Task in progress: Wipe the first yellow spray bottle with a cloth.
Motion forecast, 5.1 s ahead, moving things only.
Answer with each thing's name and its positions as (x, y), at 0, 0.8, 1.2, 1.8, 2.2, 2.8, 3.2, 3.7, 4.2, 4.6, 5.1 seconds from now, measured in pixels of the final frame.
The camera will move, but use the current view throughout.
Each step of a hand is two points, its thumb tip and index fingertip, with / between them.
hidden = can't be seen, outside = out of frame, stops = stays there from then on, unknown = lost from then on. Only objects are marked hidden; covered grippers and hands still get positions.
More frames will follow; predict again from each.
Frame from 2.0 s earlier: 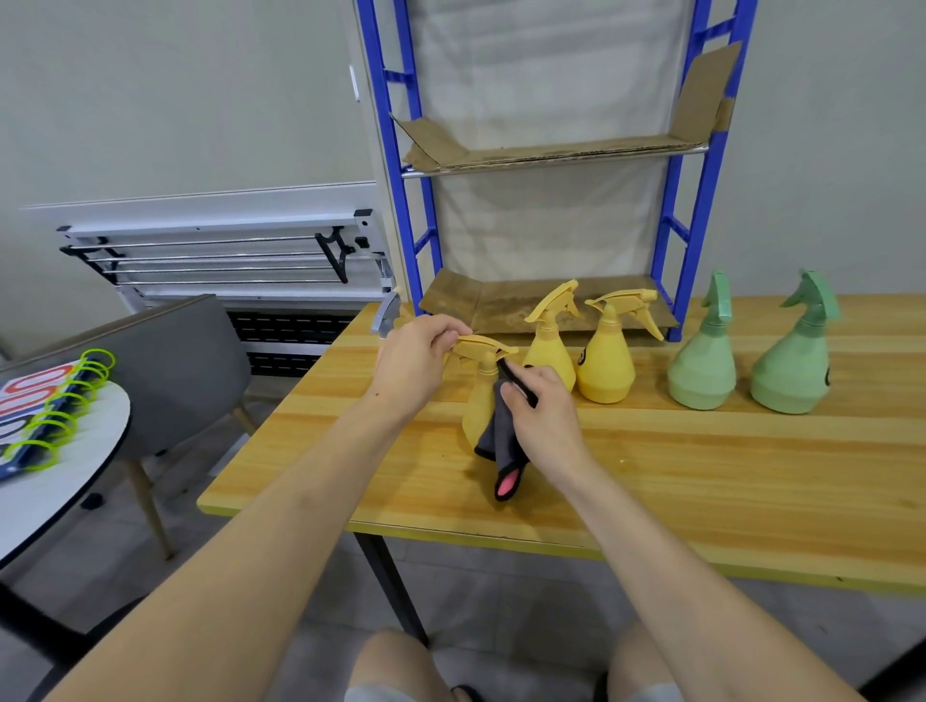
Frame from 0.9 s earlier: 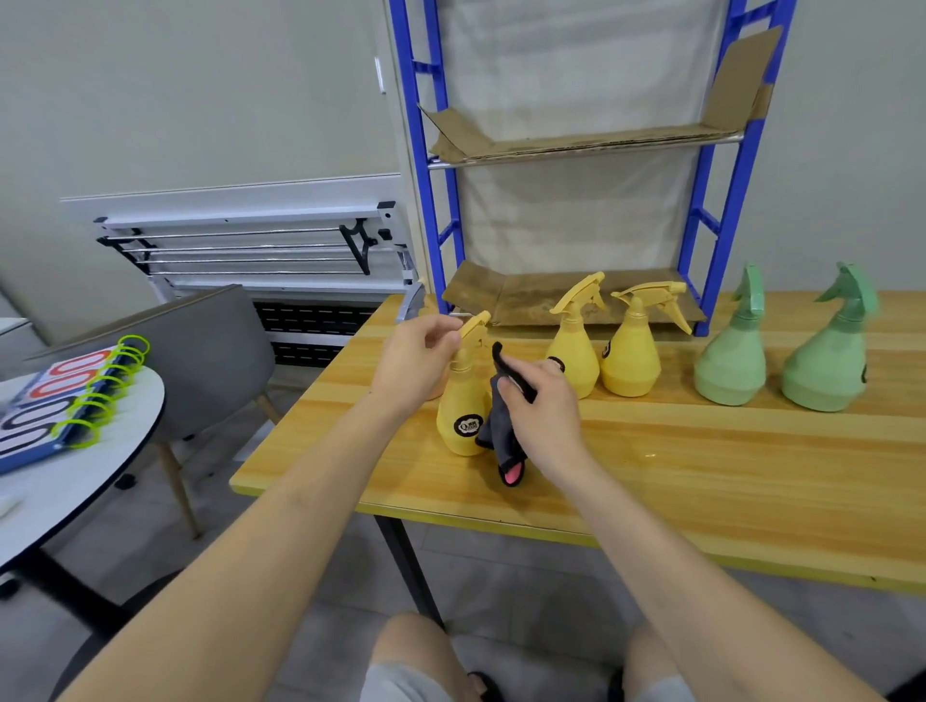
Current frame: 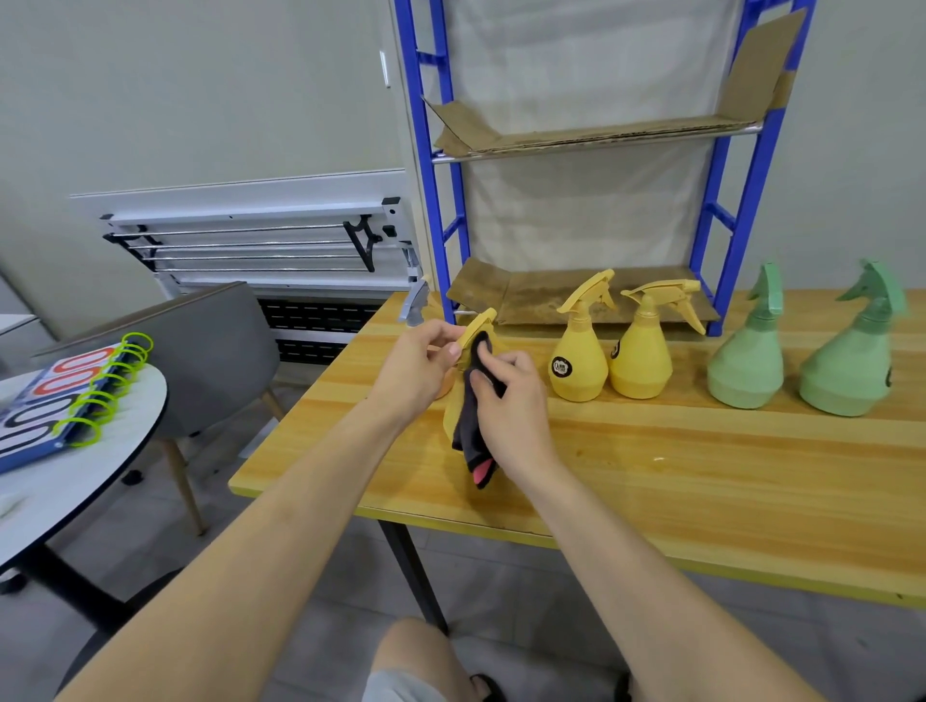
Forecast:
yellow spray bottle: (460, 397) (468, 400) (469, 398) (471, 396) (487, 403) (487, 404) (486, 402) (499, 402) stops
gray and pink cloth: (475, 415) (481, 387) (489, 404) (501, 431) (514, 372) (509, 377) (530, 424) (529, 426) (518, 425) (519, 425) (529, 454)
left hand: (456, 340)/(469, 335) (452, 343)/(473, 334) (448, 341)/(469, 328) (463, 379)/(463, 369) (483, 384)/(476, 369) (484, 387)/(474, 365) (485, 386)/(484, 373) (495, 382)/(487, 358) (495, 381)/(482, 353) (497, 384)/(485, 355) (491, 378)/(490, 360)
right hand: (478, 369)/(477, 340) (482, 397)/(469, 353) (493, 402)/(480, 362) (494, 396)/(488, 371) (502, 326)/(481, 308) (506, 333)/(480, 316) (530, 388)/(517, 363) (522, 432)/(527, 385) (517, 406)/(514, 384) (527, 393)/(519, 371) (536, 426)/(526, 424)

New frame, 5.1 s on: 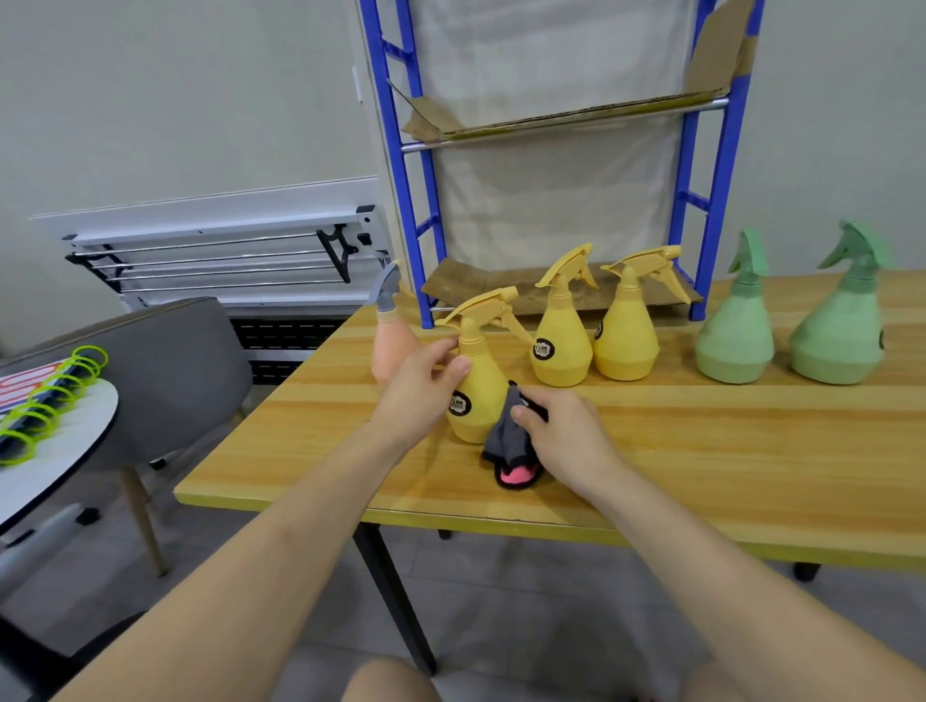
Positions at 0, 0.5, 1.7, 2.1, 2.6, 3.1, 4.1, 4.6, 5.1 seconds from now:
gray and pink cloth: (512, 439) (507, 424) (519, 442) (499, 412) (494, 400) (507, 426) (510, 436) (498, 424) (494, 409)
left hand: (466, 353)/(466, 337) (468, 351)/(461, 331) (469, 367)/(460, 345) (472, 372)/(468, 351) (463, 373)/(457, 350) (464, 375)/(461, 353) (459, 381)/(457, 357) (462, 376)/(456, 350) (464, 374)/(462, 347)
right hand: (518, 407)/(507, 407) (508, 388)/(503, 356) (521, 416)/(503, 407) (499, 374)/(493, 344) (496, 358)/(490, 332) (505, 381)/(491, 361) (510, 397)/(499, 372) (496, 381)/(489, 352) (495, 364)/(489, 340)

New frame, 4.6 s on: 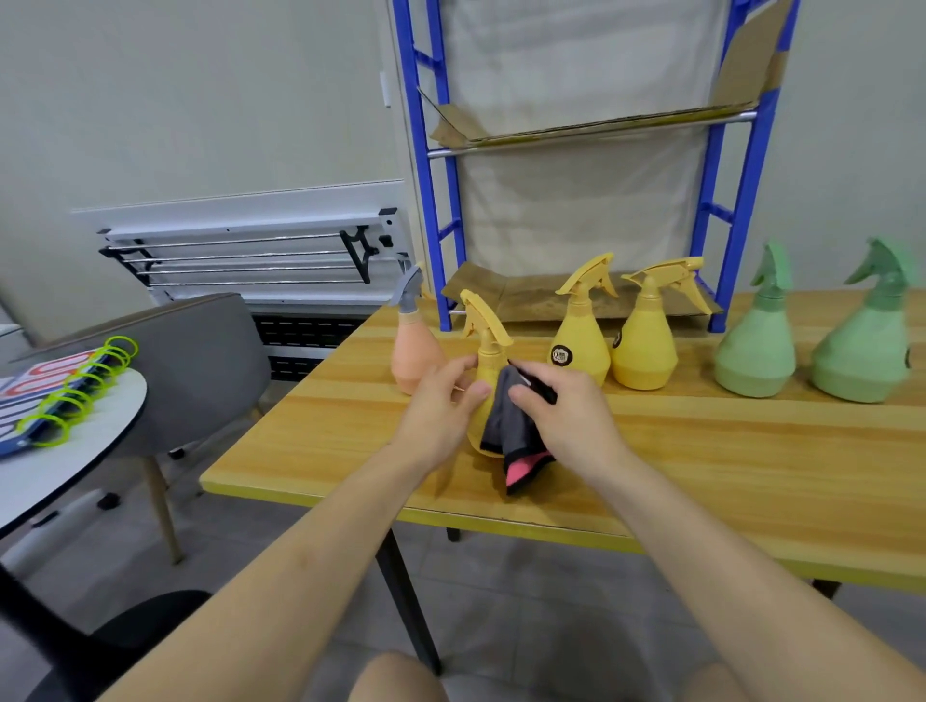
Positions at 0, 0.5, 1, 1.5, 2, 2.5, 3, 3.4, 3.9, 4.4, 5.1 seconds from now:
yellow spray bottle: (489, 388) (489, 384) (490, 384) (495, 385) (491, 353) (504, 337) (507, 332) (501, 332) (507, 319) (497, 324) (497, 326)
gray and pink cloth: (517, 427) (513, 412) (517, 429) (519, 457) (527, 440) (531, 421) (541, 416) (537, 432) (527, 419) stops
left hand: (482, 379)/(477, 352) (484, 376)/(483, 350) (494, 371)/(483, 342) (512, 371)/(494, 348) (492, 333)/(493, 327) (483, 314)/(502, 305) (510, 291)/(493, 291) (491, 294)/(495, 288) (493, 266)/(502, 274) (511, 289)/(498, 284) (508, 283)/(497, 293)
right hand: (516, 385)/(510, 356) (516, 368)/(510, 344) (522, 385)/(513, 364) (527, 432)/(520, 404) (546, 413)/(549, 371) (551, 390)/(558, 349) (571, 372)/(571, 333) (568, 373)/(554, 346) (546, 387)/(560, 332) (552, 374)/(555, 334) (541, 380)/(549, 326)

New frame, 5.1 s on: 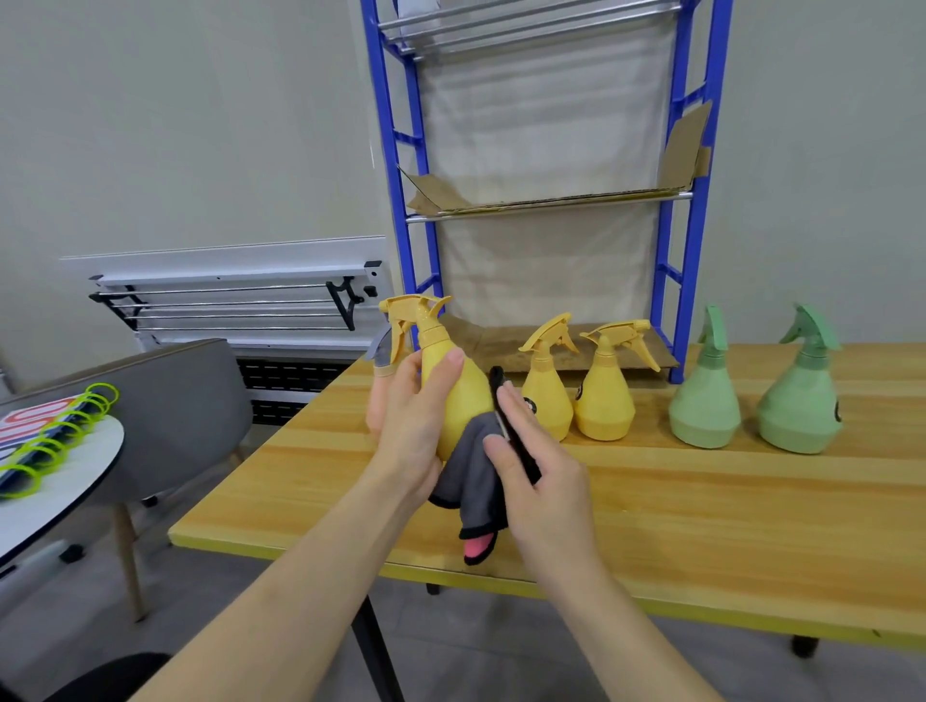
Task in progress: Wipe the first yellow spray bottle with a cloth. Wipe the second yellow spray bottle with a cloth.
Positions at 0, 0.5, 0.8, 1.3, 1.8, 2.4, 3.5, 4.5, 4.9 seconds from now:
yellow spray bottle: (454, 386) (465, 387) (476, 406) (476, 421) (463, 393) (454, 383) stops
yellow spray bottle: (546, 388) (546, 388) (546, 388) (546, 388) (546, 388) (546, 388) (500, 433) (492, 450) (491, 451)
gray and pink cloth: (476, 479) (480, 471) (488, 479) (514, 501) (532, 473) (568, 440) (585, 461) (537, 420) (514, 448)
left hand: (463, 349)/(457, 355) (459, 370)/(478, 358) (478, 398)/(498, 382) (474, 400)/(480, 389) (457, 380)/(456, 366) (489, 352)/(489, 342) (464, 373)/(475, 374) (498, 428)/(477, 403) (498, 430)/(475, 400)
right hand: (493, 437)/(500, 387) (492, 435)/(501, 384) (492, 424)/(492, 376) (526, 457)/(518, 429) (540, 428)/(531, 408) (582, 405)/(570, 387) (607, 422)/(594, 407) (561, 382)/(555, 365) (516, 425)/(507, 403)

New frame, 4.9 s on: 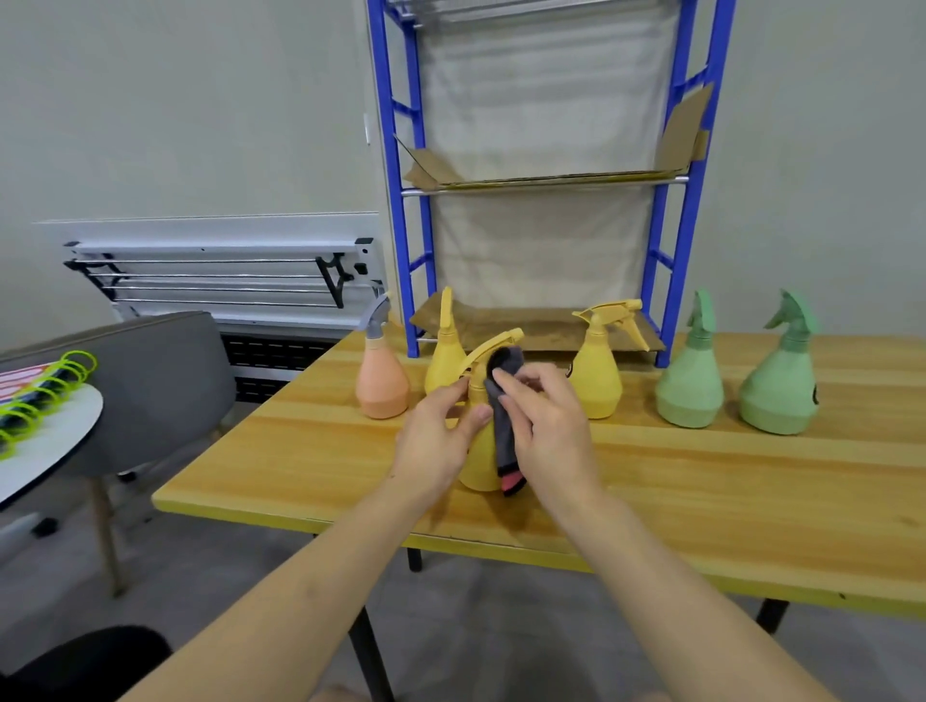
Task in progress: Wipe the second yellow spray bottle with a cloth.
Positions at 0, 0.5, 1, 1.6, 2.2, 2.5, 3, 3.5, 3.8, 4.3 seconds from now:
gray and pink cloth: (506, 420) (494, 416) (507, 438) (517, 456) (508, 440) (507, 404) (526, 401) (518, 415) (529, 390) (553, 401)
left hand: (491, 402)/(468, 372) (484, 405)/(477, 388) (491, 403)/(478, 388) (491, 403)/(480, 389) (490, 403)/(475, 388) (493, 401)/(477, 390) (506, 408)/(476, 401) (501, 406)/(478, 400) (498, 405)/(477, 398) (504, 394)/(465, 386)
right hand: (509, 397)/(501, 375) (497, 399)/(484, 360) (513, 412)/(488, 388) (532, 421)/(515, 390) (519, 406)/(511, 375) (520, 376)/(513, 338) (525, 359)/(502, 327) (511, 378)/(476, 355) (536, 345)/(507, 320) (575, 350)/(551, 322)

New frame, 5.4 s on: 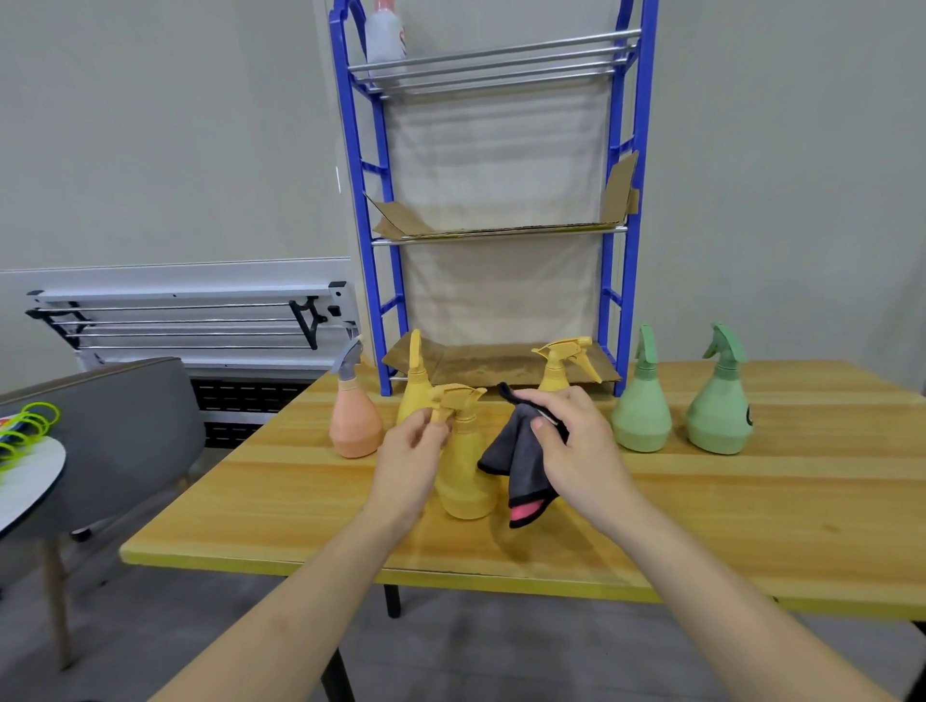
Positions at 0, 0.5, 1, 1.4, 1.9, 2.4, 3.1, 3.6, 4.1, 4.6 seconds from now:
gray and pink cloth: (522, 456) (474, 440) (476, 446) (485, 452) (460, 451) (482, 450) (483, 462) (484, 471) (477, 458) (482, 467)
left hand: (444, 423)/(459, 416) (466, 466)/(447, 427) (467, 468)/(446, 425) (466, 468)/(447, 426) (465, 467)/(457, 440) (472, 463)/(449, 425) (464, 467)/(447, 426) (465, 467)/(449, 427) (454, 475)/(449, 429) (464, 470)/(447, 427)
right hand: (540, 413)/(516, 389) (483, 435)/(455, 398) (477, 437)/(458, 400) (490, 435)/(472, 403) (467, 457)/(435, 421) (485, 429)/(467, 399) (488, 426)/(473, 406) (497, 428)/(480, 402) (496, 416)/(486, 385) (485, 443)/(472, 424)

